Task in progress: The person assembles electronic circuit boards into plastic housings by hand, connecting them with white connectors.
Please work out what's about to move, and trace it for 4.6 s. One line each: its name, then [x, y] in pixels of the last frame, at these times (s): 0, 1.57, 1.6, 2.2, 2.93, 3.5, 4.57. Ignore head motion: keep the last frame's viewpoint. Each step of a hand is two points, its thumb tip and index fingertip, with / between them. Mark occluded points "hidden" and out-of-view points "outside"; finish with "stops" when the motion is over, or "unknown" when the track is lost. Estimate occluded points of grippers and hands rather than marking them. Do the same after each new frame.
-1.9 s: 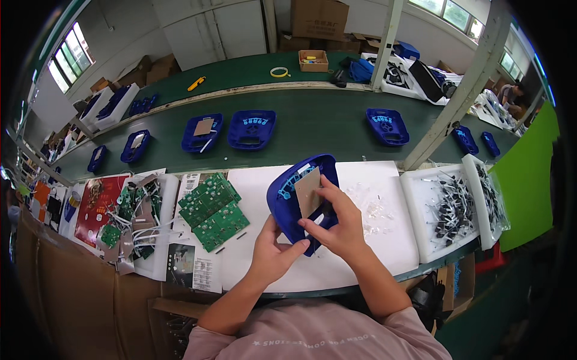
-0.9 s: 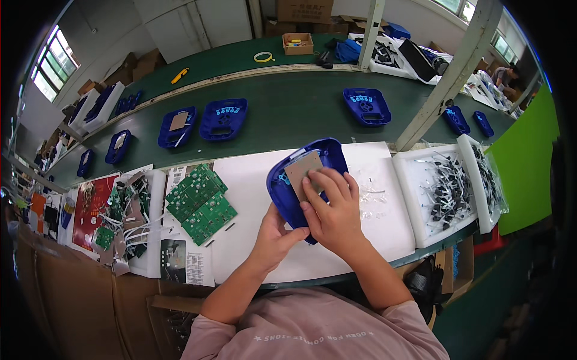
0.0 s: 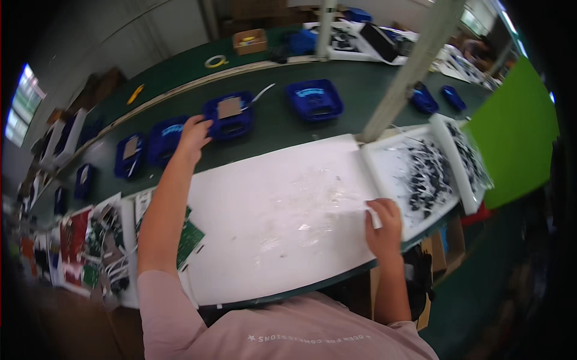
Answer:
blue plastic housing: [229, 115] [211, 121] stops
green circuit board with tan back: [229, 107] [133, 168] stops
green circuit board with tan back: hidden [260, 226] [262, 226] [267, 224] [268, 235] stops
small white connector wire with black end: hidden [340, 221] [315, 222] [290, 218] [294, 225] [295, 230] [296, 232]
left hand: [214, 120]/[214, 118] [257, 228]/[244, 221] [261, 225]/[249, 218] [269, 228]/[257, 224] [268, 230]/[263, 220] [270, 232]/[264, 223] [273, 234]/[267, 224]
right hand: [372, 215]/[372, 206] [341, 201]/[341, 200] [315, 215]/[315, 213] [281, 215]/[284, 213] [289, 224]/[290, 224] [289, 230]/[291, 227] [288, 233]/[292, 228]

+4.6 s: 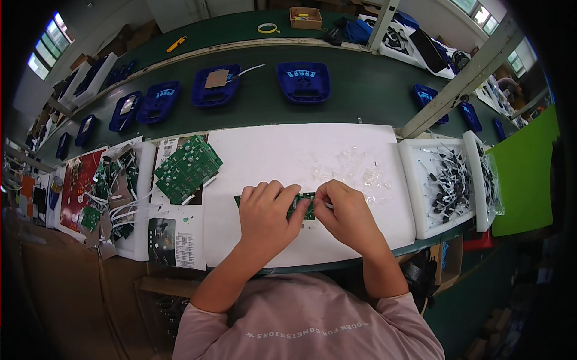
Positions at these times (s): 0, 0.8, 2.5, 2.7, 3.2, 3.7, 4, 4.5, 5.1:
green circuit board with tan back: [298, 206] hidden [302, 213] [302, 212] [300, 213] [290, 206] [286, 201] [296, 215] [296, 218]
small white connector wire with black end: [326, 204] [328, 205] [331, 207] [331, 207] [330, 209] [315, 199] [278, 171] hidden hidden
right hand: [317, 203]/[323, 199] [320, 204]/[326, 200] [322, 207]/[328, 202] [321, 207]/[327, 201] [321, 208]/[325, 203] [323, 209]/[317, 194] [335, 199]/[335, 181] [327, 218]/[328, 206] [320, 236]/[326, 231]

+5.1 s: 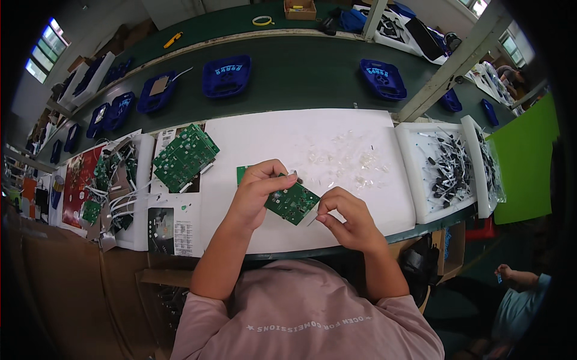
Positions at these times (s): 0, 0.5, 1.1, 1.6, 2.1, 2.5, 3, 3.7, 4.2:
blue plastic housing: [119, 112] [119, 112] [119, 112] [119, 112] [119, 112] [119, 112] [119, 112] [119, 112] [109, 117]
green circuit board with tan back: [292, 201] [285, 190] [295, 196] [267, 175] [281, 183] [282, 196] [267, 197] [290, 180] [361, 138]
left hand: [292, 177]/[286, 182] [276, 161]/[268, 172] [291, 166]/[284, 175] [255, 147]/[251, 157] [274, 155]/[270, 166] [298, 183]/[290, 181] [284, 186]/[277, 183] [290, 200]/[278, 141] [112, 136]/[111, 131]
right hand: [317, 219]/[323, 214] [324, 204]/[330, 199] [322, 207]/[328, 203] [339, 201]/[343, 194] [318, 200]/[321, 197] [348, 175]/[355, 170] [356, 171]/[361, 167] [297, 189]/[284, 178] [363, 154]/[360, 133]

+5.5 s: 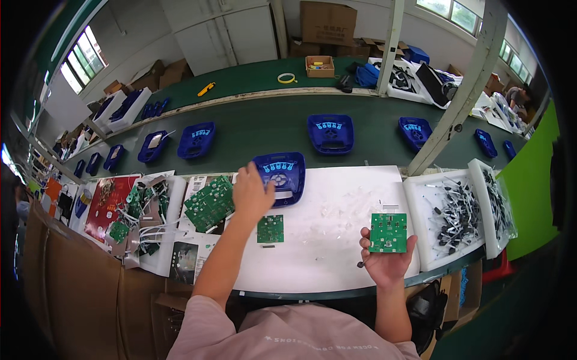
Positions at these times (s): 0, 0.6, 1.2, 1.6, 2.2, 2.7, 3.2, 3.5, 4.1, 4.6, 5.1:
blue plastic housing: [279, 178] [311, 203] [306, 207] [303, 203] [308, 204] [243, 135] [175, 149] stops
blue plastic housing: [196, 140] [196, 140] [196, 140] [196, 140] [196, 140] [196, 140] [196, 140] [196, 140] [196, 140] [196, 140] [141, 152]
green circuit board with tan back: [389, 232] [320, 192] [307, 197] [304, 194] [306, 193] [243, 129] [178, 143] stops
green circuit board with tan back: hidden hidden hidden hidden hidden hidden hidden hidden [245, 240] [276, 220] [366, 202]
left hand: [269, 182]/[251, 164] [304, 231]/[287, 203] [307, 244]/[284, 212] [304, 239]/[282, 209] [302, 234]/[287, 203] [220, 139]/[220, 132] [162, 189]/[158, 180] [130, 252]/[127, 242] [251, 226]/[262, 223] [290, 238]/[302, 237] [131, 162]/[127, 166]
right hand: [418, 235]/[376, 219] [307, 215]/[327, 195] [302, 219]/[312, 198] [304, 217]/[307, 197] [310, 213]/[310, 195] [335, 237]/[329, 227] [329, 238]/[322, 232] [311, 244]/[303, 239] [277, 259]/[272, 218] [288, 255]/[298, 212] [402, 233]/[378, 193]

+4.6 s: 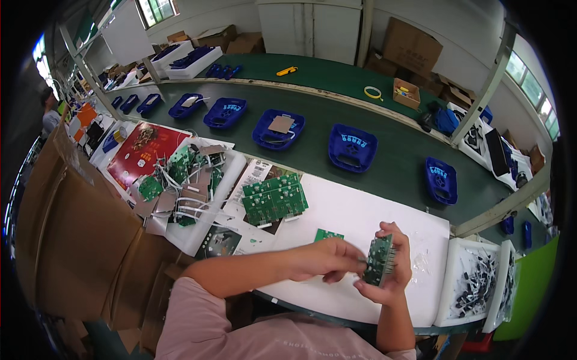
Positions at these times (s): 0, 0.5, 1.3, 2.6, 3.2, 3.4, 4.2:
blue plastic housing: [225, 113] [200, 110] [401, 224] [386, 161] [366, 164] stops
green circuit board with tan back: [379, 260] [438, 260] [421, 228] [385, 154] [367, 157] stops
left hand: [359, 269]/[366, 269] [186, 116]/[180, 119] [351, 263]/[341, 226] [359, 166]/[360, 158] [190, 211]/[188, 199] [177, 220]/[173, 214] [361, 252]/[367, 254]
right hand: [350, 283]/[379, 248] [447, 293]/[439, 249] [368, 242]/[394, 219] [400, 272]/[407, 261] [385, 284]/[386, 275] [376, 277]/[376, 270] [362, 292]/[389, 255]

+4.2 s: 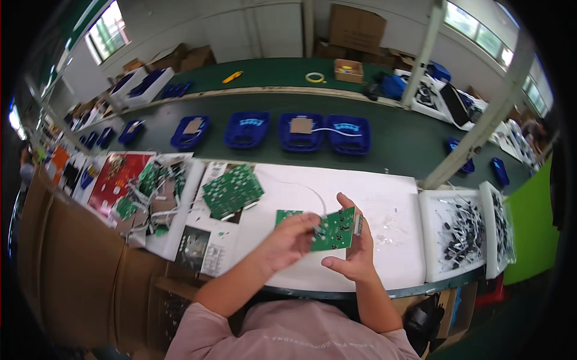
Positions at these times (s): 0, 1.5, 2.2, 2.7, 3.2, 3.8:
blue plastic housing: [247, 130] [329, 194] [330, 200] [258, 126] [209, 129] [197, 127]
green circuit board with tan back: [332, 230] [337, 187] [331, 189] [261, 115] [211, 124] [200, 122]
left hand: [315, 219]/[323, 221] [328, 248]/[314, 213] [321, 248]/[315, 209] [232, 143]/[237, 132] [199, 138]/[197, 137] [145, 225]/[143, 215]
right hand: [323, 257]/[342, 216] [326, 210]/[345, 184] [331, 206]/[338, 187] [340, 231]/[338, 214] [369, 238]/[368, 228] [346, 241]/[342, 233]

